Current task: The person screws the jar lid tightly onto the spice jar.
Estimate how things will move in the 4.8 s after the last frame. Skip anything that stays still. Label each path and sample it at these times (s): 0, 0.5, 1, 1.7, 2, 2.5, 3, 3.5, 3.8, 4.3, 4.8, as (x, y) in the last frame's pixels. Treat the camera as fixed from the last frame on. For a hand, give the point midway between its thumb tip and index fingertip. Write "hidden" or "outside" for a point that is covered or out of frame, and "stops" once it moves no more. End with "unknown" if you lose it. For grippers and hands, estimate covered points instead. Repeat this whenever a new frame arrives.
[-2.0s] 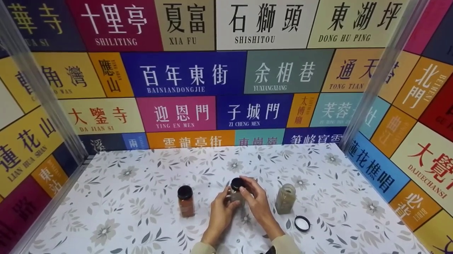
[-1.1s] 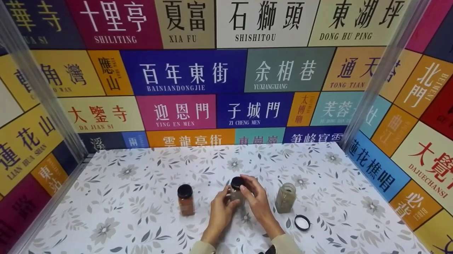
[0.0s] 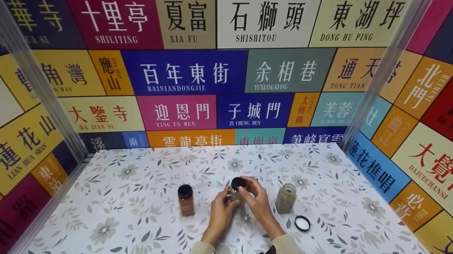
left hand: (240, 190) (239, 190) (239, 190) (240, 190) (239, 190) (242, 191) (239, 192) (241, 196) (245, 204) (260, 203) (274, 203)
right hand: (244, 179) (244, 178) (244, 179) (242, 179) (241, 180) (243, 179) (249, 177) (261, 181) (265, 182) (285, 182) (299, 187)

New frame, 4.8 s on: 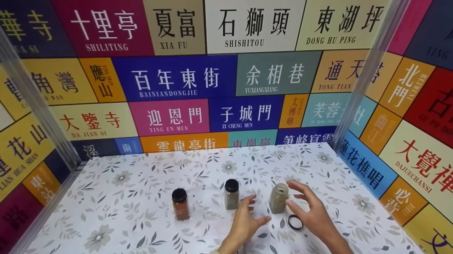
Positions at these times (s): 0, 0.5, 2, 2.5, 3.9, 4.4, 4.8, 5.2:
black jar lid: (295, 222) (295, 222) (296, 222) (296, 221) (299, 207) (298, 202) (296, 199) (295, 197)
left hand: (267, 204) (275, 200) (283, 192) stops
right hand: (291, 186) (299, 191) (296, 217) (296, 219) (300, 204) (300, 199) (297, 196) (296, 193)

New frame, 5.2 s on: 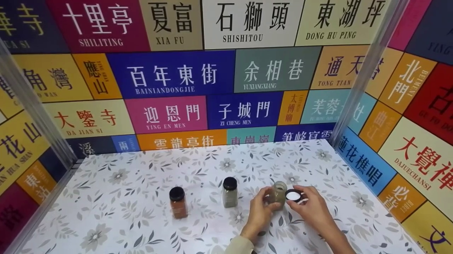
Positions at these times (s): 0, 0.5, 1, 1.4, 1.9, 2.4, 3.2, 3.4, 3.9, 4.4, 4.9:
black jar lid: (294, 195) (291, 191) (284, 186) (281, 185) stops
right hand: (295, 191) (294, 184) (288, 181) (283, 181) (281, 182) (281, 183) (282, 182) (283, 183) stops

